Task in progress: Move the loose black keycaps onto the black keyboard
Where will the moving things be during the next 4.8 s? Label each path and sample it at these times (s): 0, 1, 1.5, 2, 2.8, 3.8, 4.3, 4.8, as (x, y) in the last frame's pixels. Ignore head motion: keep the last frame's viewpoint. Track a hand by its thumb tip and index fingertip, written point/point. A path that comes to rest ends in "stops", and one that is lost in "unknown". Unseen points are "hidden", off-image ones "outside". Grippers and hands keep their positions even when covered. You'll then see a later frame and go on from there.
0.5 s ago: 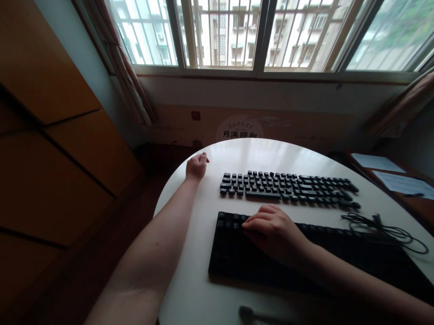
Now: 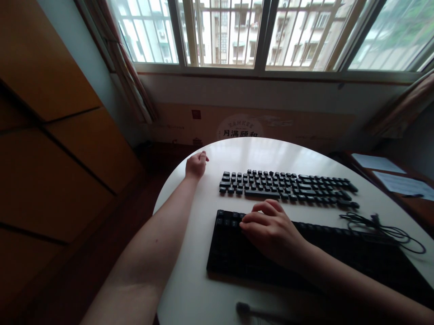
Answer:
right hand: (245, 227)/(242, 230) (243, 226)/(242, 232) (244, 227)/(242, 230) (244, 227)/(244, 227) (244, 233)/(243, 230) (253, 193)/(246, 195) (249, 169)/(247, 168) (245, 169)/(247, 168)

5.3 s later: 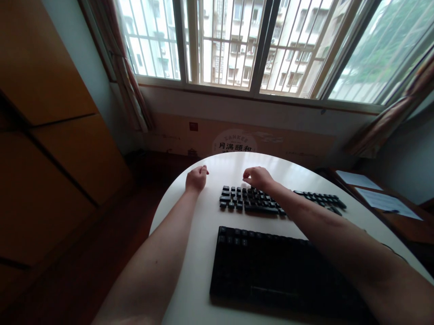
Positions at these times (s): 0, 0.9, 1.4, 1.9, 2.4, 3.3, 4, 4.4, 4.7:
black keycap: (245, 179) (255, 246) (253, 245) stops
black keycap: hidden (254, 187) (254, 187) (254, 187) (254, 187) (254, 187) (248, 184) (245, 179) (259, 206)
right hand: (245, 179)/(244, 179) (258, 247)/(256, 252) (258, 249)/(259, 257) (272, 249)/(262, 255) (271, 252)/(267, 261) (255, 183)/(251, 182) (246, 182)/(248, 181) (247, 181)/(244, 178) (261, 209)/(258, 206)

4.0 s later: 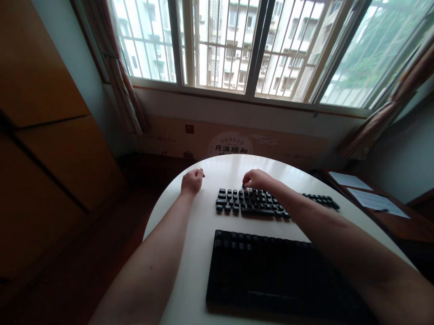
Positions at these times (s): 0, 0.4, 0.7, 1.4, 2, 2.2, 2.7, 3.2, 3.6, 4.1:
black keycap: (244, 186) (242, 181) (255, 208) (259, 247) (258, 247) (258, 247) (257, 245) (257, 246) (257, 245) (264, 232)
left hand: (201, 170)/(204, 178) (202, 170)/(204, 178) (203, 170)/(205, 178) (207, 173)/(207, 179) stops
right hand: (242, 185)/(244, 183) (243, 183)/(241, 180) (258, 212)/(254, 208) (262, 250)/(259, 250) (262, 248)/(261, 251) (263, 247)/(262, 254) (263, 249)/(262, 255) (262, 250)/(261, 254) (263, 250)/(262, 256) (272, 240)/(269, 235)

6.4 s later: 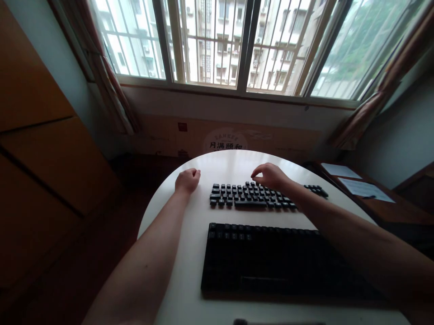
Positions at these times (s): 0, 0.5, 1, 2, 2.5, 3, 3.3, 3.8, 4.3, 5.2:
black keycap: (248, 183) (247, 183) (243, 179) (258, 236) stops
right hand: (255, 179)/(252, 180) (247, 183)/(248, 182) (244, 179)/(242, 178) (260, 241)/(262, 246) (260, 240)/(259, 247) (260, 239)/(263, 248) (263, 241)/(264, 250) (265, 245)/(260, 249) (266, 249)/(259, 247) (272, 237)/(258, 236)

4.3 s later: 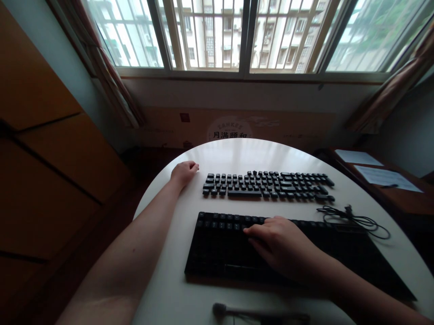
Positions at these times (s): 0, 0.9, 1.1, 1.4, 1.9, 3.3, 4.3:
black keycap: (250, 173) (250, 173) (250, 173) (250, 173) (249, 172) (243, 163) (252, 229)
right hand: (252, 239)/(245, 237) (258, 228)/(244, 227) (261, 199)/(253, 199) (256, 169)/(254, 168) (248, 173)/(249, 171) (242, 165)/(241, 165) (253, 233)/(250, 229)

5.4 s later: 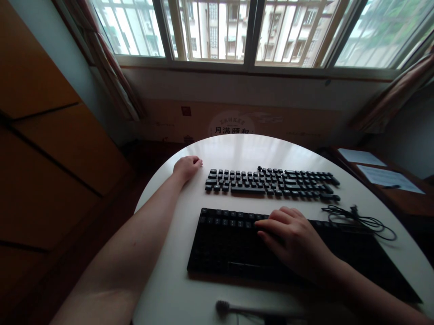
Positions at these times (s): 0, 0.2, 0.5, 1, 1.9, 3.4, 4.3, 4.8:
black keycap: (260, 169) (260, 169) (260, 169) (260, 169) (254, 161) (274, 222) (264, 228) (264, 225)
right hand: (263, 230)/(257, 227) (273, 227)/(260, 221) (270, 234)/(255, 230) (268, 166)/(265, 168) (253, 163)/(254, 163) (280, 227)/(272, 223) (266, 230)/(266, 231) (268, 230)/(266, 233)

